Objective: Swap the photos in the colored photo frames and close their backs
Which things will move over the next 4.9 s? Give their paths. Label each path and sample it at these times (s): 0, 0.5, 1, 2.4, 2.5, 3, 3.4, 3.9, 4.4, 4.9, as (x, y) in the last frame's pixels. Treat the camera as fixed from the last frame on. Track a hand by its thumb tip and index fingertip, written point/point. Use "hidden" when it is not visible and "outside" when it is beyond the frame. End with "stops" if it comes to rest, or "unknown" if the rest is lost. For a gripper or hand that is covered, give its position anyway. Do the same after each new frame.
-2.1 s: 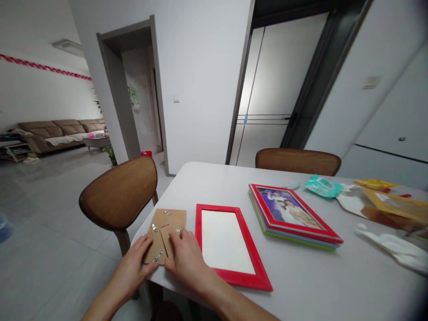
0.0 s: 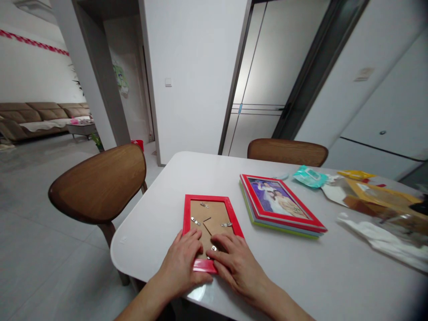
red photo frame with couple portrait: (211, 232) (212, 233) (214, 233) (211, 235) (212, 235) (211, 235) (211, 233) (212, 216) (280, 184) (287, 194)
brown backing board with stand: (211, 228) (212, 230) (214, 231) (209, 239) (209, 239) (209, 237) (210, 232) (211, 214) hidden hidden
left hand: (209, 283)/(205, 256) (209, 281)/(203, 258) (207, 278)/(203, 256) (203, 281)/(199, 264) (203, 281)/(199, 264) (202, 281)/(199, 264) (203, 280)/(200, 264) (209, 252)/(198, 250) (263, 189)/(235, 171) (270, 205)/(268, 192)
right hand: (217, 262)/(206, 257) (227, 238)/(218, 230) (230, 225)/(226, 232) (197, 220)/(195, 224) (196, 220)/(194, 224) (197, 215)/(196, 219) (204, 201)/(206, 202) (237, 210)/(226, 214) (288, 190)/(275, 190) (299, 192)/(297, 191)

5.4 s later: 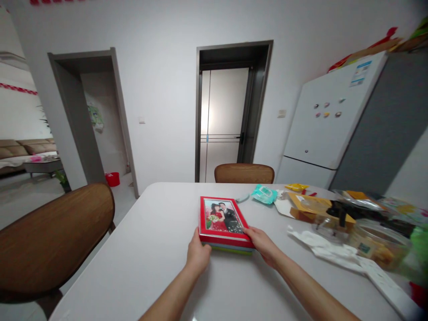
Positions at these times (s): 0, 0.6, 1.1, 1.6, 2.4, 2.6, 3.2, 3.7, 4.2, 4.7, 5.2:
red photo frame with couple portrait: (223, 219) (180, 208) (163, 211) (163, 211) (177, 208) (186, 210) (178, 307) (178, 293) stops
brown backing board with stand: hidden hidden hidden hidden hidden hidden (190, 291) (186, 285) (184, 283) (187, 288) (184, 291)
stack of colored photo frames: (226, 247) (184, 231) (181, 213) stops
left hand: (208, 248)/(205, 227) (163, 219)/(162, 216) (177, 222)/(158, 183) (153, 197)/(166, 225) (167, 221)/(166, 217) (179, 228)/(174, 219) (165, 270)/(175, 261) (159, 283)/(156, 254) (156, 281)/(156, 257) (158, 285)/(154, 255) (155, 292)/(152, 260)
right hand: (238, 226)/(236, 225) (203, 207)/(205, 203) (176, 221)/(186, 181) (189, 197)/(187, 227) (200, 211)/(200, 214) (209, 212)/(212, 208) outside outside outside/(154, 317) (200, 271)/(194, 273) (181, 255)/(178, 256)

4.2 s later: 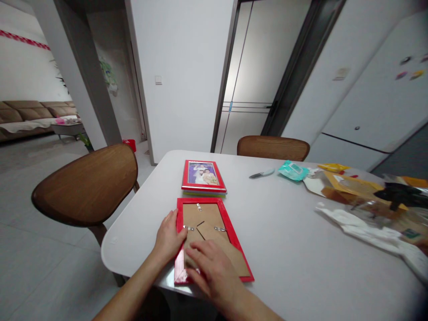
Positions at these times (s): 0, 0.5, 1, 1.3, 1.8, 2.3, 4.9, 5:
brown backing board with stand: (209, 232) (207, 236) (205, 238) (203, 239) (200, 244) (204, 231) (208, 236) (208, 236)
white cloth: (364, 228) (364, 228) (364, 228) (364, 228) (364, 228) (364, 228) hidden (376, 241)
right hand: (193, 265)/(186, 251) (224, 226)/(217, 226) (206, 211)/(202, 211) (198, 208)/(195, 206) (185, 223)/(184, 224) (210, 265)/(201, 263) unknown

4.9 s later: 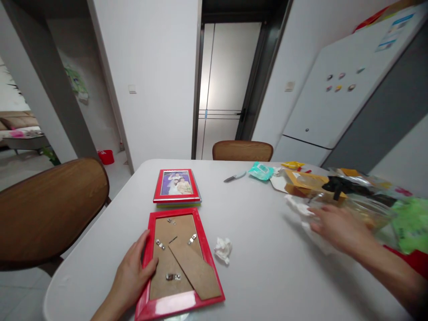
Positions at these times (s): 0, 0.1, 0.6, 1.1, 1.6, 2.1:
left hand: (153, 254)/(149, 231) (154, 254)/(149, 231) (154, 254)/(151, 230) (156, 268)/(153, 238) stops

